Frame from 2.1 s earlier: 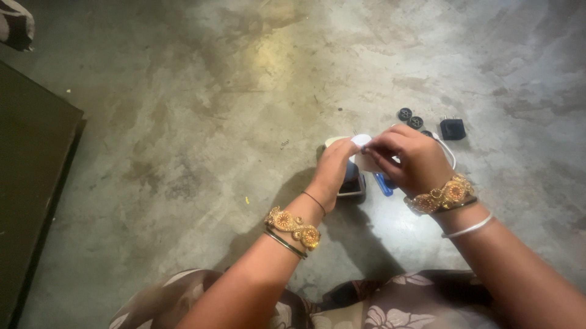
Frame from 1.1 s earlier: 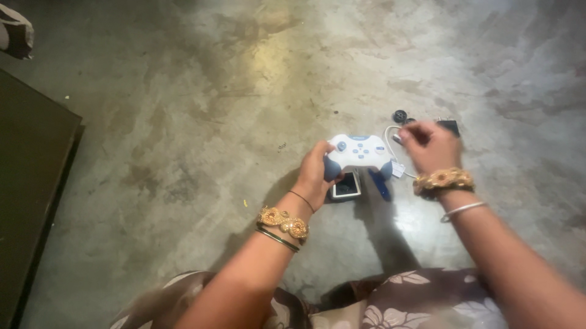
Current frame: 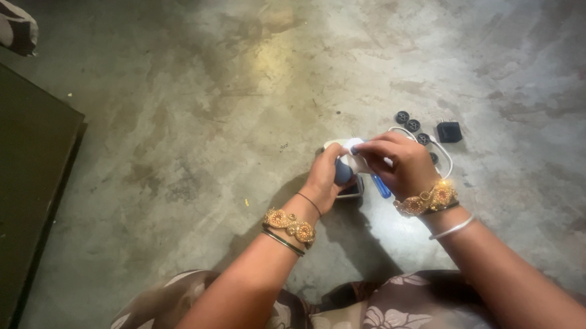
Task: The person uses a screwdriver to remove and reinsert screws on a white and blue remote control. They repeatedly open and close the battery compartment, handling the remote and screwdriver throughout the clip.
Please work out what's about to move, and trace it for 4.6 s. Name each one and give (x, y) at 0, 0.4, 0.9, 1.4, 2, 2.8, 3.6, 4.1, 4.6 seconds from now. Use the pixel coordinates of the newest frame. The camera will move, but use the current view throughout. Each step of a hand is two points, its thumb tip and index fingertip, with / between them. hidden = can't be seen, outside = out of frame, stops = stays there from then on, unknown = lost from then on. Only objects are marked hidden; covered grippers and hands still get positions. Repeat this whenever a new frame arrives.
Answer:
blue-handled screwdriver: (379, 184) (379, 184) (379, 184) (379, 184) (379, 184) (379, 184) (379, 184) (372, 173) (440, 115)
left hand: (342, 147)/(349, 148) (343, 147)/(350, 148) (344, 146)/(351, 147) (347, 146)/(354, 148) (346, 152)/(352, 152) (344, 152)/(352, 151) (325, 142)/(333, 144) stops
right hand: (364, 157)/(357, 145) (364, 156)/(358, 144) (367, 155)/(361, 144) (367, 158)/(359, 146) (365, 158)/(360, 147) (360, 162)/(358, 150) (405, 128)/(403, 121) (374, 182)/(383, 176) (459, 112)/(446, 105)

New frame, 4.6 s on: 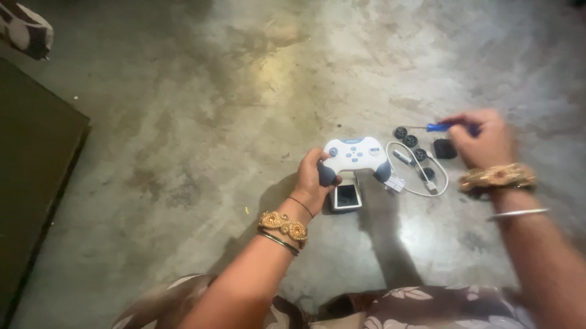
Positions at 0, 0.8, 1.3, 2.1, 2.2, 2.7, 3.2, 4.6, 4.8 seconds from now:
white and blue remote control: (354, 156) (365, 155) (366, 156) (367, 154) (366, 155) (352, 148) (349, 144) (358, 142) (364, 147)
blue-handled screwdriver: (436, 127) (357, 131) (347, 134) (330, 149) (325, 149) (400, 104) (380, 168) (375, 187) (375, 187)
left hand: (325, 151)/(330, 154) (334, 151)/(339, 152) (334, 150)/(339, 151) (336, 150)/(341, 150) (336, 151)/(341, 148) (322, 145)/(330, 144) (318, 145)/(327, 144) (331, 140)/(340, 140) (334, 143)/(342, 145)
right hand: (453, 126)/(441, 119) (393, 117)/(390, 113) (381, 122)/(382, 118) (368, 127)/(368, 125) (367, 125)/(369, 124) (437, 92)/(435, 86) (395, 168)/(397, 164) (376, 133)/(364, 123) (384, 121)/(374, 113)

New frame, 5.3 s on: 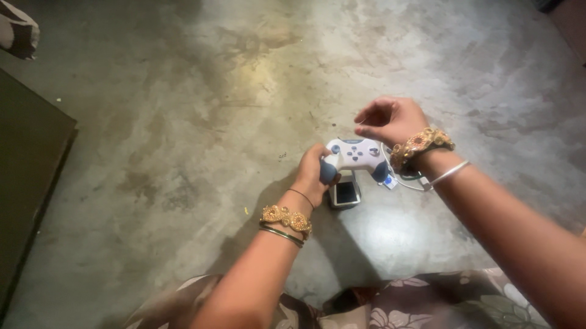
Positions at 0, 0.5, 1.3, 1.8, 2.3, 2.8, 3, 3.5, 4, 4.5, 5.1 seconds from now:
left hand: (326, 149)/(332, 150) (330, 147)/(336, 150) (333, 143)/(343, 148) stops
right hand: (360, 131)/(359, 123) (351, 145)/(346, 139) (353, 147)/(338, 116) (351, 146)/(337, 122) (355, 148)/(334, 120) (353, 150)/(334, 117) (350, 149)/(337, 118) (354, 147)/(339, 122) (345, 149)/(335, 128) (352, 148)/(340, 129) (350, 147)/(341, 131)

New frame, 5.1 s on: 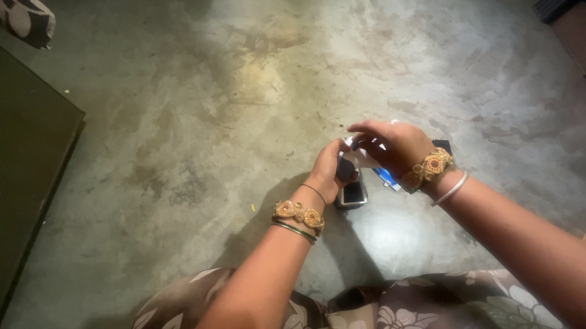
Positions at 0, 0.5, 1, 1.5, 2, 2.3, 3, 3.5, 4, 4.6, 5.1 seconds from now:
white and blue remote control: (360, 157) (363, 150) (346, 151) (344, 151) (355, 154) stops
blue-handled screwdriver: (385, 176) (385, 176) (385, 170) (382, 153) (436, 75) (389, 108) (374, 118) stops
left hand: (340, 143)/(351, 147) (335, 143)/(339, 146) (319, 147)/(323, 150) (318, 146)/(322, 150) (328, 146)/(334, 150) (327, 149)/(331, 150) (329, 148)/(334, 151) stops
right hand: (357, 145)/(349, 129) (400, 118)/(401, 108) (380, 166)/(384, 163) (383, 161)/(387, 157) (440, 80)/(441, 67) (383, 103)/(384, 99) (371, 115)/(375, 106) (372, 113)/(374, 106) (372, 113)/(374, 106) (368, 112)/(371, 101) (363, 110)/(375, 104)

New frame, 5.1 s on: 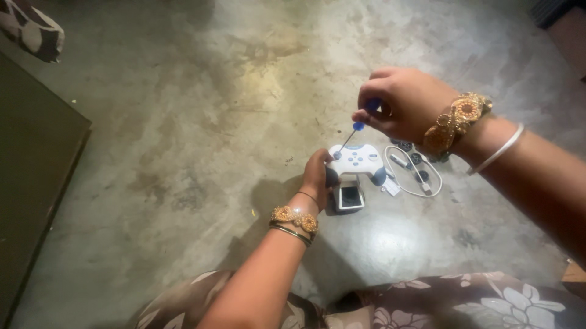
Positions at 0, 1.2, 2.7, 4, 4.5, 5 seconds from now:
blue-handled screwdriver: (358, 126) (358, 130) (358, 133) (378, 131) (389, 141) (381, 144)
left hand: (329, 155)/(334, 158) (331, 158)/(336, 159) (337, 159)/(342, 158) (345, 150)/(345, 142) stops
right hand: (355, 120)/(367, 114) (357, 124)/(364, 124) (364, 132)/(365, 123) (391, 137)/(389, 128) (387, 149)/(386, 129) (386, 140)/(395, 138)

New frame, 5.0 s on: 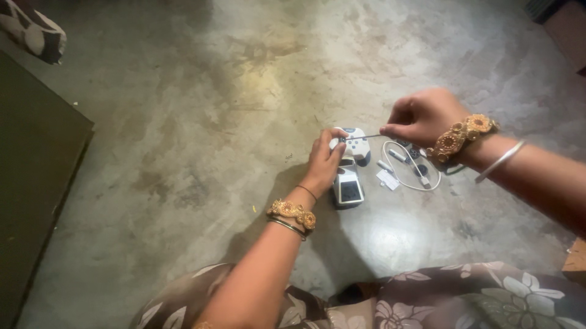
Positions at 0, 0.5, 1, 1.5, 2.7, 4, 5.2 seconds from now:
white and blue remote control: (352, 144) (339, 138) (342, 137) (342, 136) (343, 139) (342, 123) (343, 126)
blue-handled screwdriver: (380, 134) (388, 145) (389, 154) (382, 151) (393, 146) stops
left hand: (343, 145)/(343, 136) (334, 141)/(337, 132) (336, 144)/(339, 136) (337, 141)/(340, 133) (339, 140)/(342, 133) (341, 138)/(339, 125) (341, 138)/(339, 125)
right hand: (384, 131)/(394, 128) (385, 151)/(391, 143) (382, 160)/(392, 144) (386, 152)/(391, 152) (389, 154)/(391, 146) (391, 154)/(390, 150) (390, 156)/(397, 147)

